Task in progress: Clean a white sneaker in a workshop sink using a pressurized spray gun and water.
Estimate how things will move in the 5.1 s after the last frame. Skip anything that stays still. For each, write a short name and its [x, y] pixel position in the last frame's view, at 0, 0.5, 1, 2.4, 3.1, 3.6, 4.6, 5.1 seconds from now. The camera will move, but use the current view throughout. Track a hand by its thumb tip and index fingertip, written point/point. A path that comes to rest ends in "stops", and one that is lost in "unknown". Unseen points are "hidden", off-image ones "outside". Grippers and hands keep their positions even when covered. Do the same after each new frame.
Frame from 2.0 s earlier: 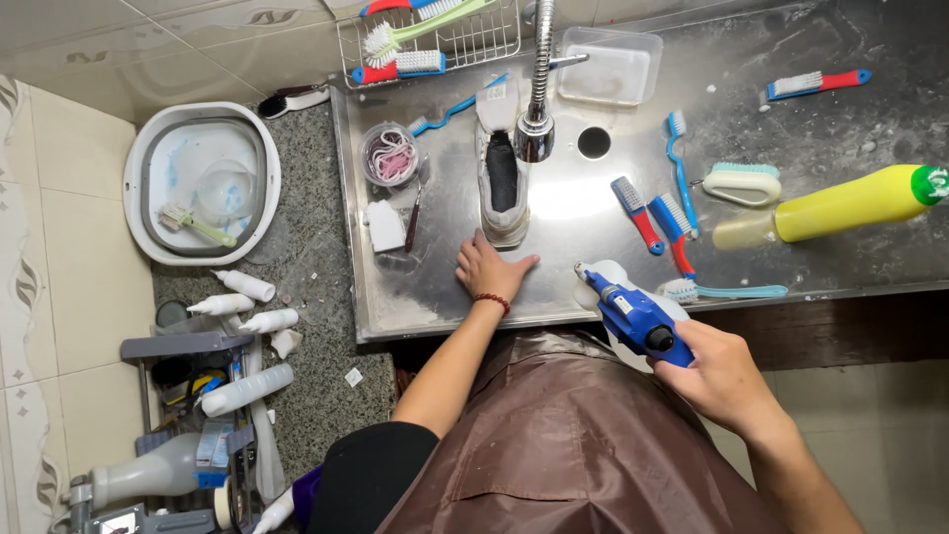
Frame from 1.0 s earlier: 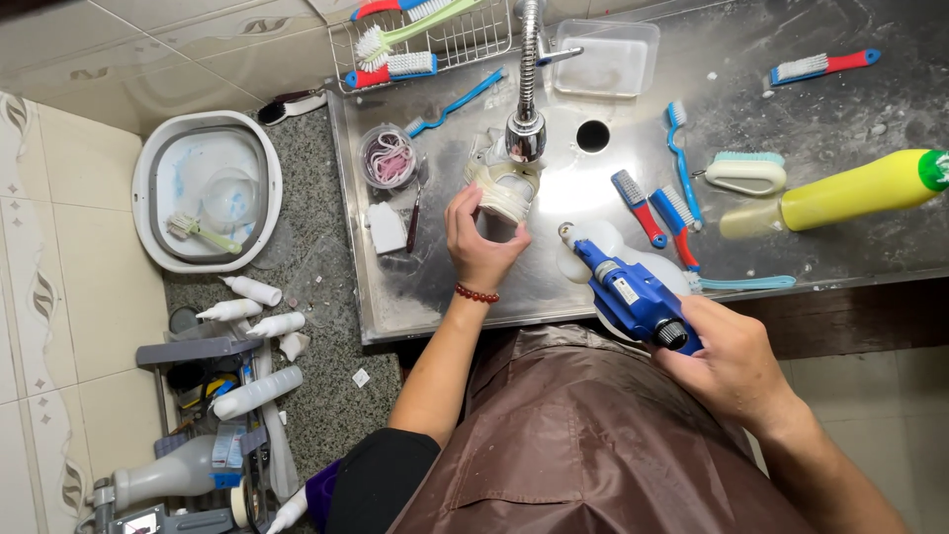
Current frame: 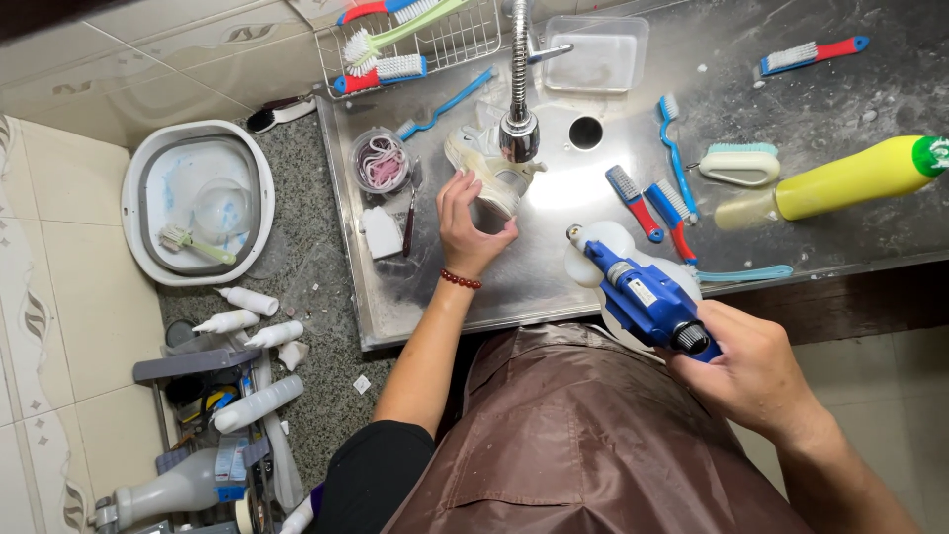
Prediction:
white sneaker: [489, 172] [491, 172] [493, 176] [503, 179] [503, 179] [499, 186] [512, 203] [487, 176]
blue spray gun with white tank: [647, 300] [643, 298] [648, 300] [663, 315] [653, 314] [688, 293] [696, 306] [620, 332]
left hand: [509, 216]/[479, 183] [507, 218]/[477, 184] [511, 227]/[487, 195] [522, 244]/[508, 216] [522, 248]/[509, 221] [517, 255]/[504, 229] [508, 241]/[505, 241] [473, 203]/[479, 214]
right hand: [672, 355]/[669, 312] [668, 350]/[667, 305] [673, 355]/[672, 315] [698, 369]/[694, 328] [689, 369]/[693, 339] [698, 353]/[701, 321] [685, 369]/[672, 343] [643, 388]/[642, 339]

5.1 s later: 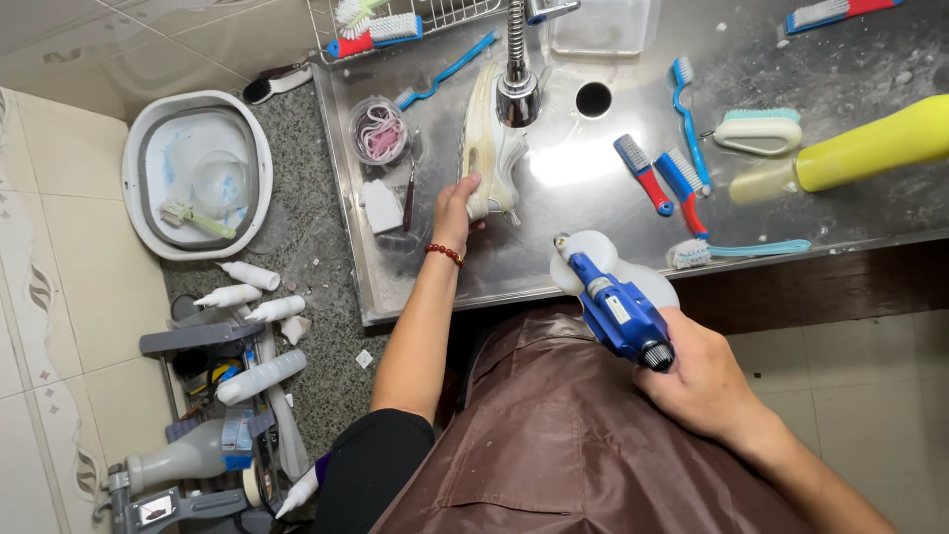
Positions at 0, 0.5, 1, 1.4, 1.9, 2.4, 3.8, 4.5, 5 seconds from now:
blue spray gun with white tank: [620, 310] [597, 316] [597, 316] [600, 316] [604, 308] [603, 295] [599, 282] [605, 277] [612, 266]
left hand: [472, 174]/[478, 185] [453, 166]/[471, 181] [452, 169]/[468, 184] [452, 170]/[469, 183] [458, 181]/[468, 181] [453, 187]/[462, 175] [436, 187]/[474, 192] stops
right hand: [641, 367]/[642, 317] [614, 362]/[623, 327] [613, 364]/[624, 329] [614, 363]/[626, 323] [621, 360]/[626, 317] [631, 346]/[627, 301] [623, 334]/[621, 291] [626, 333]/[628, 290] [632, 322]/[635, 284]

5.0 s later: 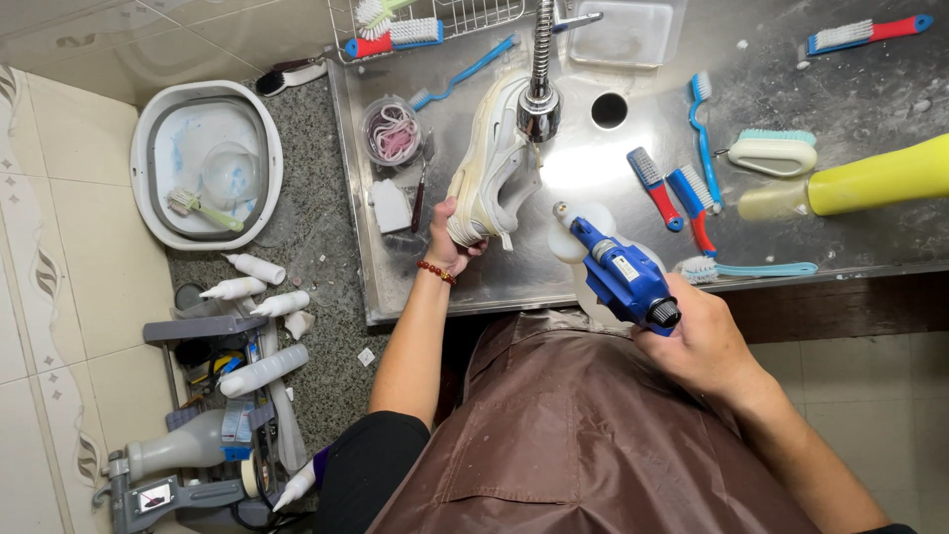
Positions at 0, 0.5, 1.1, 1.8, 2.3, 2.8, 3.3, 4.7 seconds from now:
white sneaker: [494, 163] [493, 163] [498, 164] [508, 181] [508, 181] [506, 177] [495, 152] [493, 145]
left hand: [449, 196]/[485, 202] [450, 201]/[484, 204] [464, 223]/[482, 205] [468, 240]/[478, 204] [467, 240]/[477, 205] [471, 234]/[479, 204] [469, 212]/[469, 189] [467, 203]/[476, 186]

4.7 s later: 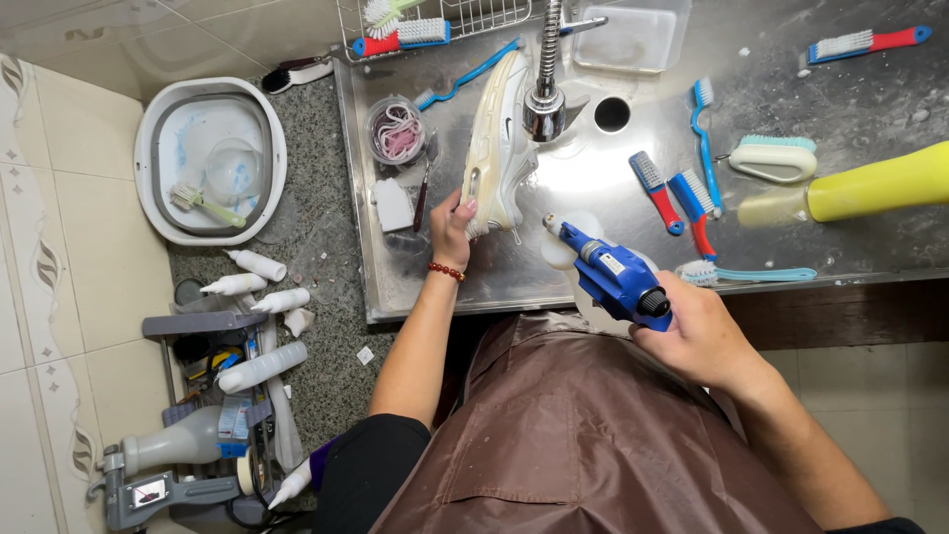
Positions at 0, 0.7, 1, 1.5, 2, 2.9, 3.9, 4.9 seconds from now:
white sneaker: [497, 145] [495, 144] [496, 143] [487, 143] [497, 178] [500, 189] [510, 189] [510, 198]
blue spray gun with white tank: [612, 276] [611, 285] [609, 282] [614, 290] [628, 285] [629, 289] [640, 264] [652, 262]
left hand: [469, 202]/[478, 186] [467, 198]/[468, 180] [467, 199]/[468, 182] [461, 201]/[465, 181] [454, 235]/[470, 199] [451, 236]/[470, 198] [455, 239]/[477, 204] [463, 224]/[514, 232]
right hand: [636, 331]/[637, 294] [643, 339]/[639, 301] [641, 336]/[638, 297] [647, 343]/[645, 308] [650, 341]/[648, 299] [660, 344]/[661, 308] [657, 323]/[655, 283] [663, 323]/[670, 288]

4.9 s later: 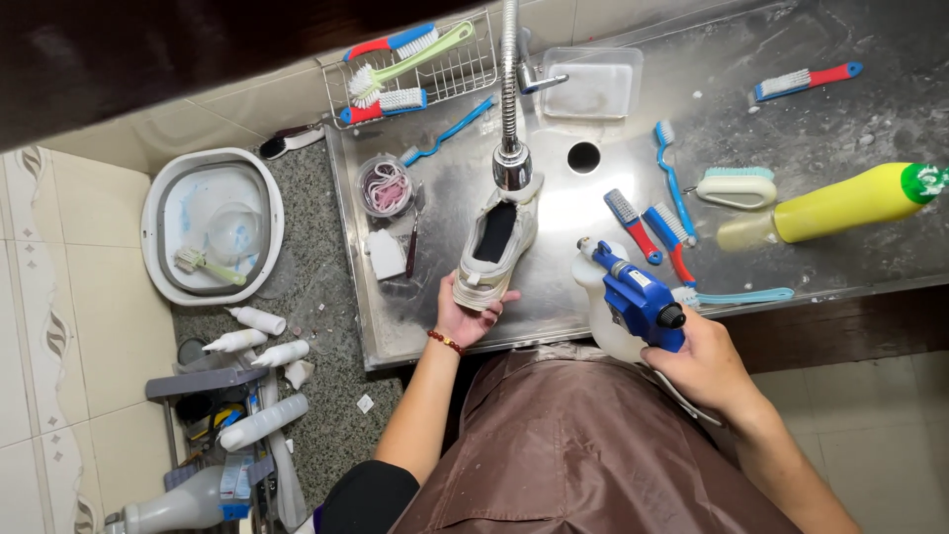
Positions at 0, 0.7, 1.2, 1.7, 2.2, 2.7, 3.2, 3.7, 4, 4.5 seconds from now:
white sneaker: [498, 242] [477, 231] [495, 237] [497, 240] [498, 241] [500, 242] [484, 234] stops
blue spray gun with white tank: [632, 295] [618, 292] [592, 303] [586, 306] [588, 308] [583, 305] [618, 299] [604, 311] stops
left hand: [455, 269]/[504, 273] [460, 264]/[429, 251] [455, 256]/[444, 249] [466, 255]/[447, 242] [469, 256]/[449, 243] [478, 261]/[450, 243] [432, 240]/[414, 221] [424, 218]/[422, 202] stops
right hand: [647, 353]/[651, 319] [640, 350]/[641, 320] [622, 355]/[616, 323] [617, 356]/[613, 326] [619, 361]/[614, 329] [616, 356]/[611, 327] [639, 359]/[639, 328] [629, 365]/[625, 326] [629, 364]/[623, 325] [633, 367]/[630, 339]

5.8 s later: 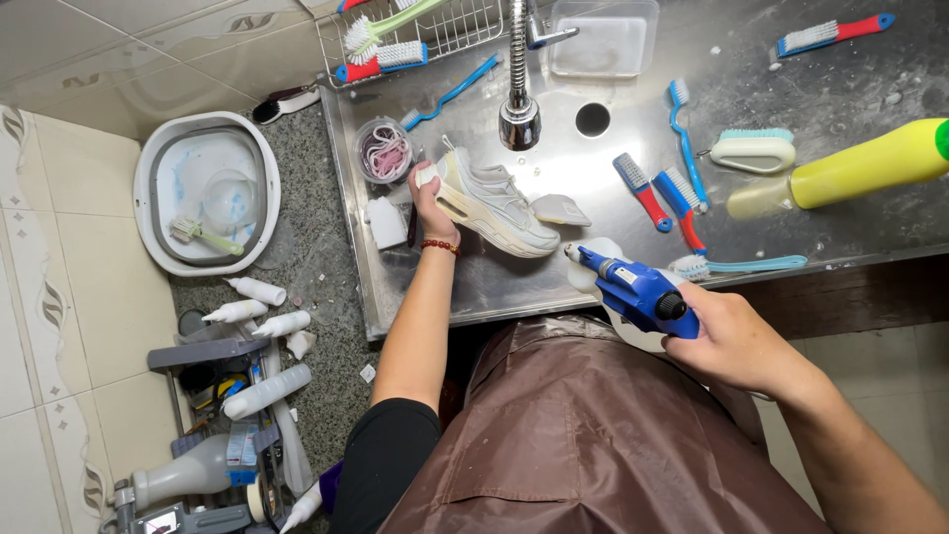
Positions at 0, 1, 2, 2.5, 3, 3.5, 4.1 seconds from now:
white sneaker: [494, 206] [490, 203] [491, 204] [485, 204] [511, 228] [509, 229] [488, 247]
blue spray gun with white tank: [633, 291] [620, 266] [618, 272] [651, 271] [643, 277] [598, 287] [368, 412]
left hand: [432, 181]/[428, 161] [419, 181]/[436, 169] [419, 181]/[425, 165] [429, 207]/[412, 180] [484, 278]/[451, 241] [459, 290]/[440, 270] [399, 407]/[379, 410]
right hand: [668, 341]/[656, 300] [641, 324]/[646, 294] [638, 325]/[639, 283] [663, 326]/[670, 295] [655, 331]/[655, 305] [615, 333]/[605, 302] [425, 431]/[384, 394]

